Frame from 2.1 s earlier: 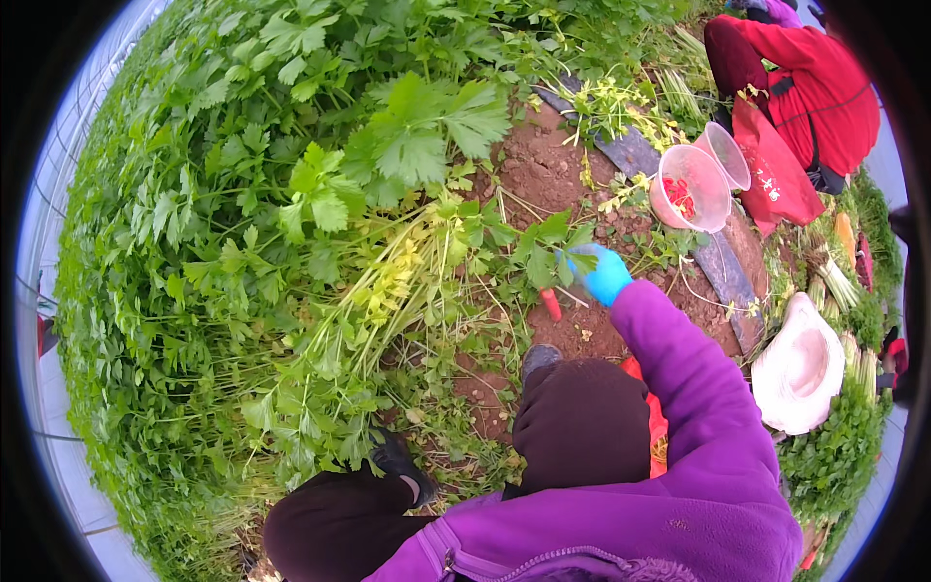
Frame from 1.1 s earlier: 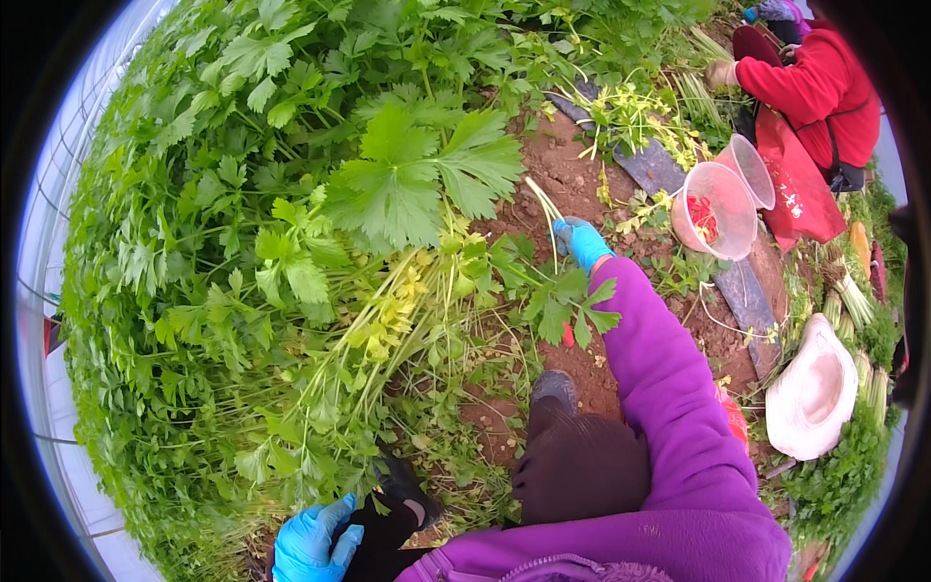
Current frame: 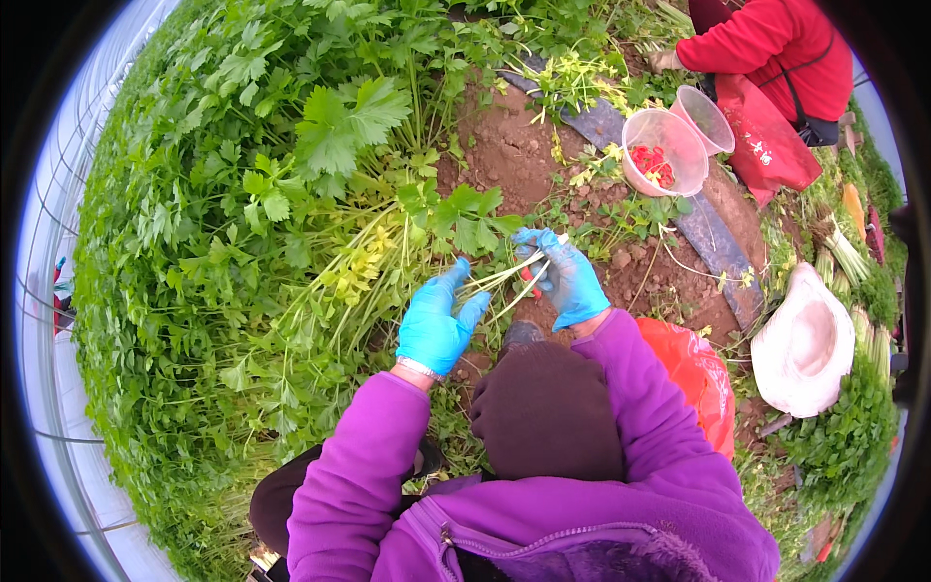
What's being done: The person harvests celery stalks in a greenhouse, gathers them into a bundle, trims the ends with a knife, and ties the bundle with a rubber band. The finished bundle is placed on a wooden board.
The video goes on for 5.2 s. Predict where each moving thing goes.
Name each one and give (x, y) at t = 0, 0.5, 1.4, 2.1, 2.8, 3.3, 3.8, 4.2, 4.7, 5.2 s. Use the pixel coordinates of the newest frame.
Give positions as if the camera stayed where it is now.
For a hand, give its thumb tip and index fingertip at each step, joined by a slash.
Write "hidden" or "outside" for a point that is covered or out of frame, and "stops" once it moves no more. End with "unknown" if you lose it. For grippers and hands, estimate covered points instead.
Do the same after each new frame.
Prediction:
celery bunch: (495, 278) (479, 285) (415, 215) (398, 241) (406, 242) (405, 246) (403, 252) (401, 258) (409, 249) (406, 258)
red-handled harvesting knife: (529, 279) (529, 279) (540, 253) (495, 262) (508, 263) (495, 264) (506, 256) (496, 258) (487, 257) (478, 257)
left hand: (483, 297)/(469, 268) (497, 303)/(496, 286) (424, 216)/(417, 205) (399, 234)/(396, 234) (394, 234)/(389, 237) (399, 247)/(391, 249) (403, 254)/(380, 250) (392, 255)/(380, 253) (401, 260)/(393, 266) (415, 267)/(397, 272)
right hand: (546, 233)/(525, 232) (553, 234)/(530, 239) (530, 266)/(529, 253) (495, 276)/(499, 244) (501, 277)/(503, 248) (492, 268)/(492, 247) (525, 276)/(518, 255) (510, 272)/(504, 255) (497, 275)/(493, 260) (491, 270)/(491, 255)

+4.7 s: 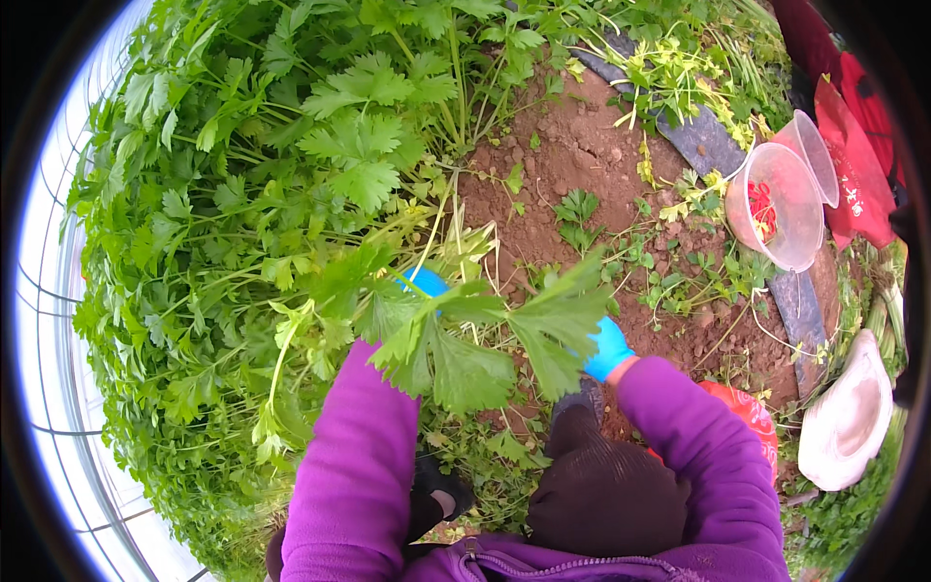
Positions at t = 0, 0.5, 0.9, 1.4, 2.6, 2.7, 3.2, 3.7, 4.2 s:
celery bunch: (448, 269) (444, 278) (418, 314) (447, 319) (429, 353) (429, 355) (447, 352) (495, 378) (463, 350)
red-handled harvesting knife: (547, 300) (535, 297) (577, 294) (576, 351) (569, 364) (566, 364) (532, 341) (577, 351) (609, 253)
left hand: (439, 282)/(428, 287) (455, 291)/(434, 292) (434, 340)/(422, 333) (455, 339)/(443, 329) (432, 374)/(422, 371) (426, 374)/(415, 373) (445, 372)/(438, 360) (463, 408)/(447, 387) (483, 376)/(470, 348)
right hand: (556, 315)/(552, 293) (550, 313)/(550, 290) (603, 334)/(601, 307) (598, 379)/(596, 358) (590, 396)/(594, 378) (588, 396)/(591, 378) (538, 364)/(543, 341) (563, 379)/(567, 366) (641, 356)/(636, 319)

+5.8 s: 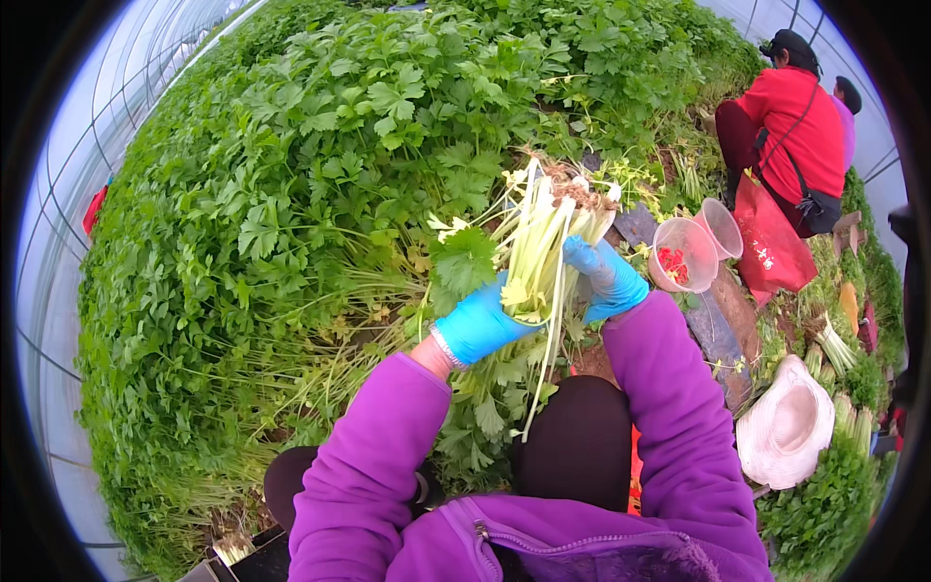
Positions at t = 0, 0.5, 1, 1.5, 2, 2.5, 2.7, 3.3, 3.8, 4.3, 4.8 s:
celery bunch: (531, 276) (524, 230) (436, 185) (367, 221) (303, 271) (289, 284) (276, 288) (265, 324) (277, 320) (271, 290) (316, 278)
left hand: (534, 323)/(522, 289) (470, 261)/(449, 191) (350, 232)/(434, 186) (266, 205)/(278, 186) (245, 247)/(252, 229) (215, 277)/(221, 260) (193, 290)/(202, 267) (177, 310)/(194, 288) (205, 307)/(213, 260) (252, 262)/(251, 248) (257, 267)/(286, 233)
right hand: (561, 253)/(525, 228) (585, 53)/(572, 36) (698, 90)/(663, 59) (594, 237)/(565, 167) (439, 297)/(449, 204) (550, 156)/(523, 159) (528, 190)/(536, 182) (469, 235)/(467, 236) (430, 231)/(409, 249) (363, 335)/(361, 238) (382, 326)/(379, 309)

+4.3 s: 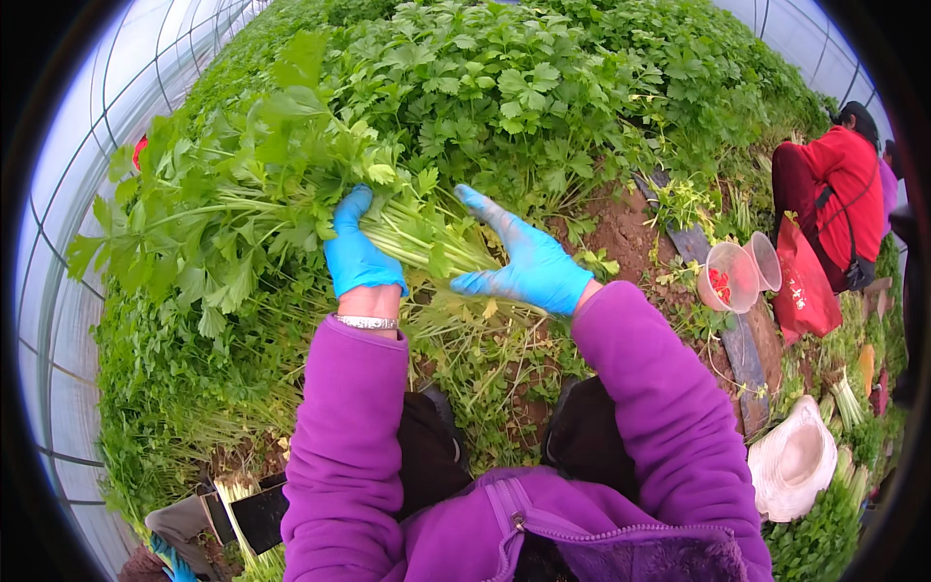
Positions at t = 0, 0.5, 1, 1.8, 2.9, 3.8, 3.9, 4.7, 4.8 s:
celery bunch: (371, 221) (420, 220) (387, 237) (383, 242) (373, 242) (375, 235) (377, 235) (357, 226) (347, 227)
left hand: (360, 190)/(358, 179) (372, 193)/(395, 174) (335, 187)/(341, 181) (325, 195)/(344, 198) (308, 206)/(325, 208) (303, 208)/(323, 206) (307, 206)/(325, 203) (280, 219)/(298, 211) (271, 224)/(289, 215)
right hand: (462, 278)/(473, 192) (475, 276)/(466, 265) (538, 222)/(505, 186) (543, 188)/(533, 179) (569, 196)/(575, 166) (525, 203)/(541, 209) (506, 229)/(538, 227) (500, 269)/(490, 253) (526, 272)/(521, 263)

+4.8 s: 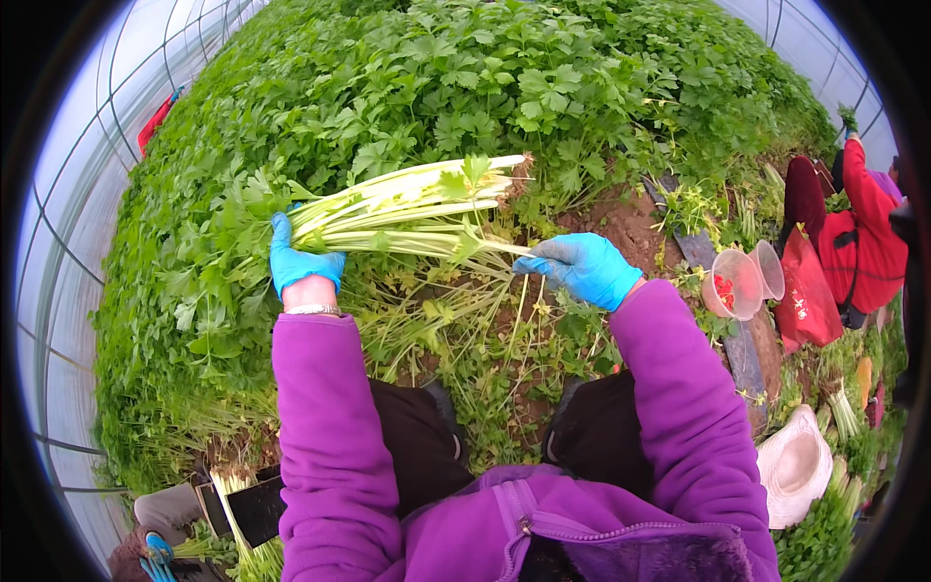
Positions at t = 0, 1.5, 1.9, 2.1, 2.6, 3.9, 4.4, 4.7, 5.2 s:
celery bunch: (356, 218) (363, 230) (396, 227) (389, 228) (377, 225) (400, 224) (371, 230) (371, 230) (436, 186)
left hand: (279, 212)/(297, 204) (289, 204)/(307, 198) (339, 191)/(357, 188) (326, 192)/(346, 188) (305, 197)/(323, 190) (325, 199)/(344, 190) (295, 209)/(312, 200) (310, 201)/(327, 195) (404, 196)/(408, 178)
right hand: (538, 270)/(533, 262) (569, 211)/(570, 212) (502, 218)/(508, 219) (553, 186)/(538, 198) (554, 222)/(566, 239) (548, 230)/(530, 214) (614, 202)/(599, 208) (518, 238)/(551, 156) (488, 276)/(483, 237)

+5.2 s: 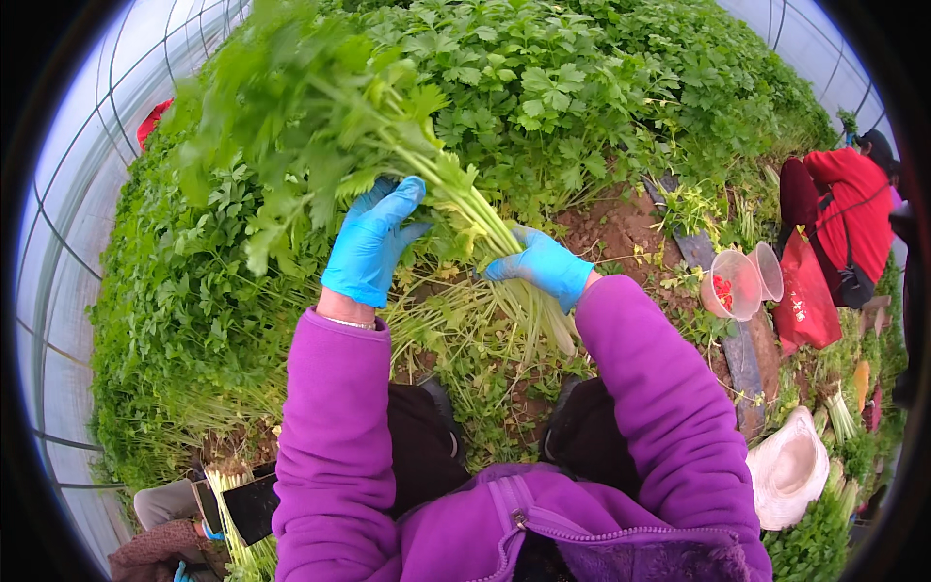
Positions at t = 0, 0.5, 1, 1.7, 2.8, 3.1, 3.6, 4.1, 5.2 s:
celery bunch: (436, 182) (449, 208) (418, 220) (399, 233) (395, 230) (387, 228) (368, 230) (374, 230) (388, 226)
left hand: (405, 191)/(409, 173) (401, 193)/(440, 186) (390, 176)/(400, 175) (348, 184)/(384, 183) (335, 186)/(375, 183) (310, 193)/(346, 185) (296, 196)/(325, 191) (301, 195)/(332, 184) (326, 190)/(348, 185)
right hand: (487, 273)/(483, 234) (502, 288)/(488, 296) (502, 258)/(485, 250) (470, 237)/(481, 225) (488, 219)/(493, 202) (572, 169)/(548, 163) (599, 193)/(620, 168) (595, 184)/(596, 192) (490, 251)/(491, 220)

